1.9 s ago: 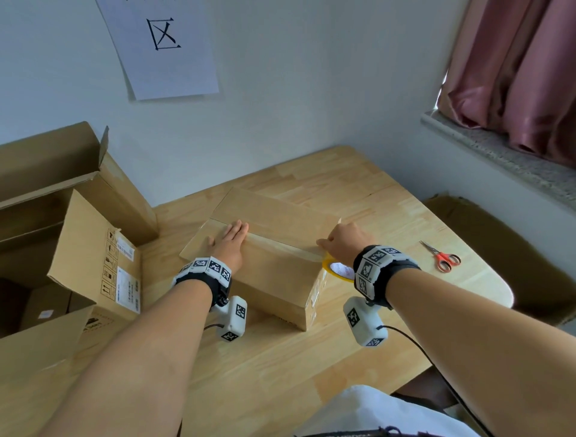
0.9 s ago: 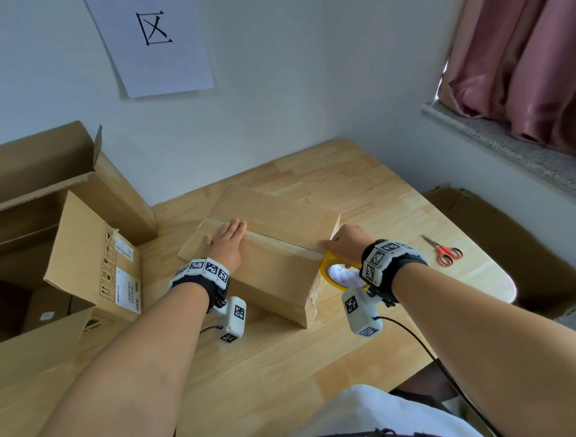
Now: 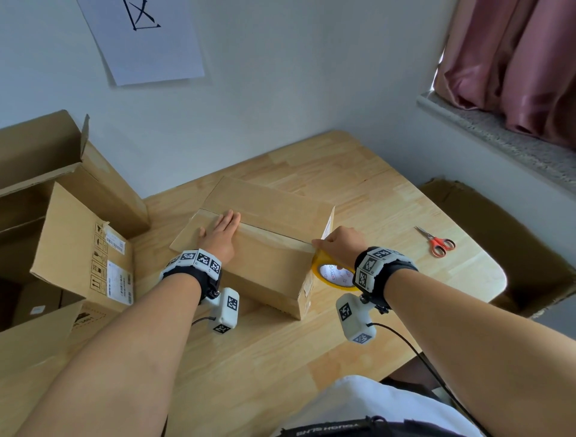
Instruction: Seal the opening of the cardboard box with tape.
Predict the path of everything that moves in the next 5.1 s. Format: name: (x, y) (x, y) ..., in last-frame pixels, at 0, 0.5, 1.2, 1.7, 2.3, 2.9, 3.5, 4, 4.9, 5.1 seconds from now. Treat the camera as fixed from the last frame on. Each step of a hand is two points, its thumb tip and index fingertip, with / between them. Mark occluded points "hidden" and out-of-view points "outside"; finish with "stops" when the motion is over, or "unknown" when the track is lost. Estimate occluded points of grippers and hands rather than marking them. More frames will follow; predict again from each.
closed cardboard box: (258, 242) (259, 242) (260, 245) (257, 242) (236, 216) (237, 214) (240, 215) (240, 215) (237, 208) (240, 208)
yellow tape roll: (334, 271) (335, 273) (334, 275) (329, 271) (295, 257) (300, 256) (306, 263) (306, 265) (289, 267) (290, 267)
left hand: (216, 247)/(236, 212) (217, 247)/(237, 211) (246, 253)/(266, 224) (247, 259)/(272, 228) (221, 235)/(247, 208) (276, 247)/(269, 218) (275, 246)/(269, 217) (275, 247)/(280, 220) (264, 248)/(271, 219) (273, 236)/(273, 219)
right hand: (314, 240)/(338, 253) (314, 239)/(335, 256) (311, 241)/(333, 259) (308, 240)/(326, 256) (278, 220)/(291, 235) (284, 228)/(290, 235) (291, 237)/(290, 241) (289, 239)/(288, 242) (276, 244)/(287, 249) (276, 245)/(283, 250)

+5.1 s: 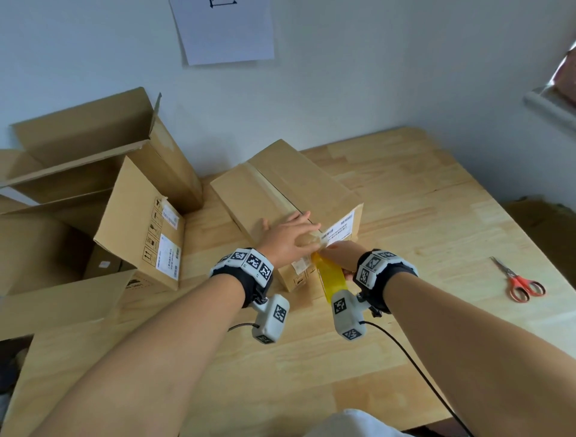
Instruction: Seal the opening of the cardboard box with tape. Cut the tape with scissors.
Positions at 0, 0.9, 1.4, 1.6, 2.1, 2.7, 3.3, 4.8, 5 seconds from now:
closed cardboard box: (287, 207) (286, 205) (287, 201) (287, 203) (287, 200) (294, 200) (294, 200) (305, 208) (304, 211)
red-handled scissors: (518, 282) (518, 282) (518, 282) (518, 282) (518, 282) (516, 277) (476, 269) (311, 216) (311, 218)
left hand: (318, 244)/(321, 224) (320, 238)/(316, 231) (321, 239)/(314, 224) (322, 242)/(316, 225) (318, 241)/(320, 219) (320, 246)/(324, 219) (319, 245)/(323, 221) (260, 228)/(267, 234) (260, 242)/(264, 245)
right hand: (319, 252)/(326, 258) (310, 261)/(324, 270) (324, 242)/(330, 258) (360, 244)/(356, 259) (427, 289)/(424, 292) (520, 296)/(525, 283) (483, 276)/(484, 270) (309, 223)/(316, 225) (310, 226)/(315, 227)

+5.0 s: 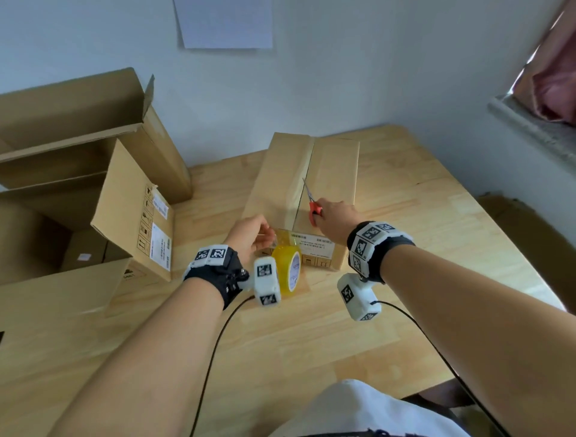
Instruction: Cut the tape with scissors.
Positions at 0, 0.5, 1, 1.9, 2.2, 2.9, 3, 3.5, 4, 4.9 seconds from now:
yellow tape roll: (286, 271) (287, 268) (287, 267) (287, 276) (289, 273) (287, 273) (287, 272) (285, 272) (285, 270) (263, 283)
red-handled scissors: (313, 205) (309, 208) (308, 209) (309, 208) (311, 209) (311, 255) (309, 255) (304, 256) (300, 256) (302, 270)
left hand: (265, 227)/(270, 230) (288, 247)/(286, 250) (289, 248)/(288, 248) (295, 246)/(289, 253) (289, 250)/(290, 252) (291, 251)/(291, 253) (290, 251)/(290, 253) (293, 250)/(291, 252) (289, 246)/(288, 249) (269, 263)/(272, 263)
right hand: (315, 211)/(318, 213) (313, 214)/(316, 212) (313, 215)/(316, 212) (313, 214)/(316, 213) (315, 214)/(316, 213) (302, 263)/(322, 261) (303, 261)/(323, 260) (304, 260)/(316, 258) (299, 260)/(313, 256) (309, 272)/(309, 279)

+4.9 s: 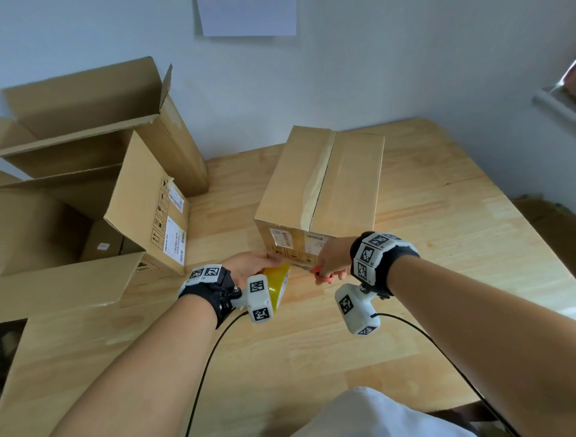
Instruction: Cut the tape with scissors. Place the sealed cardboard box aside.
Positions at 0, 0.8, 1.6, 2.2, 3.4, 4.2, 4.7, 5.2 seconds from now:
yellow tape roll: (275, 287) (364, 298) (545, 264) (525, 272) (514, 271) stops
red-handled scissors: (318, 272) (344, 282) (344, 282) (344, 282) (344, 282) (344, 282) (344, 282) (359, 285)
left hand: (283, 265)/(286, 264) (361, 277)/(370, 269) (493, 238)/(491, 219) (455, 225)/(457, 219) (309, 241)/(308, 201) (318, 247)/(317, 204) (298, 244)/(323, 201) (271, 229)/(324, 205)
right hand: (325, 276)/(324, 284) (381, 264)/(370, 274) (525, 248)/(532, 248) (521, 265)/(502, 241) (338, 219)/(328, 211) (335, 221)/(328, 210) (334, 230)/(328, 217) (368, 288)/(368, 279)

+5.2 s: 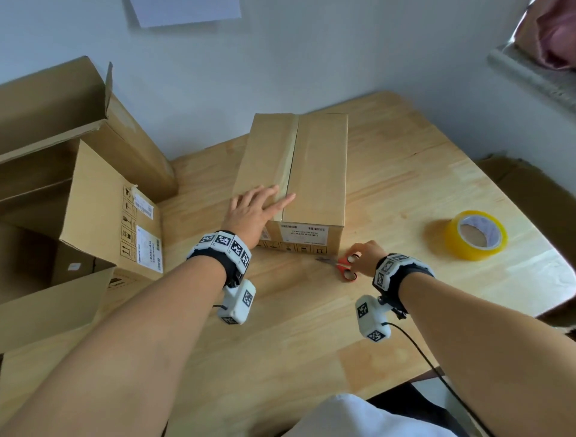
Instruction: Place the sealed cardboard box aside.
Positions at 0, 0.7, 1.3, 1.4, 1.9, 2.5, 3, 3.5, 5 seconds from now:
closed cardboard box: (292, 180) (302, 186) (293, 185) (288, 187) (287, 183) (295, 163) stops
red-handled scissors: (342, 265) (379, 253) (396, 203) (392, 201) (383, 203) (334, 178) (315, 184) (313, 182) (296, 190)
left hand: (243, 224)/(293, 192) (223, 207)/(275, 192) (254, 223)/(296, 200) (229, 212)/(270, 193) (335, 233)/(329, 183) (296, 168)/(298, 166) (297, 179)/(299, 175) (273, 228)/(279, 230) (302, 227)/(304, 229)
right hand: (348, 267)/(348, 258) (381, 256)/(392, 250) (398, 220)/(404, 220) (395, 221)/(399, 219) (382, 212)/(382, 201) (343, 174)/(339, 167) (321, 190)/(314, 175) (316, 188)/(315, 181) (301, 195)/(302, 196)

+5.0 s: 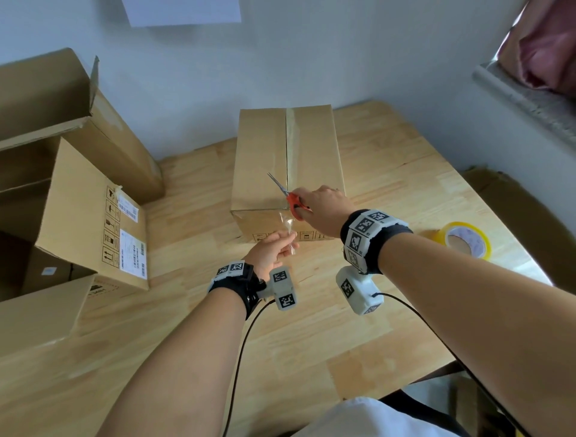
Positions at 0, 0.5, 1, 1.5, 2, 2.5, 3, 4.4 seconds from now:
red-handled scissors: (291, 198) (323, 235) (306, 232) (304, 233) (311, 248) (343, 268) stops
small scrap of clear tape: hidden hidden hidden hidden (274, 243) (292, 248) (352, 237) hidden
left hand: (296, 236)/(297, 238) (290, 228)/(294, 235) (290, 231)/(291, 238) (290, 231)/(292, 237) (278, 242)/(282, 246) (289, 254)/(296, 242) (340, 248)/(357, 231) (372, 207)/(388, 207)
right hand: (296, 204)/(297, 205) (322, 247)/(332, 245) (303, 241)/(316, 242) (299, 241)/(308, 239) (310, 254)/(315, 254) (348, 273)/(355, 272) (356, 234)/(348, 236) (427, 269)/(426, 273)

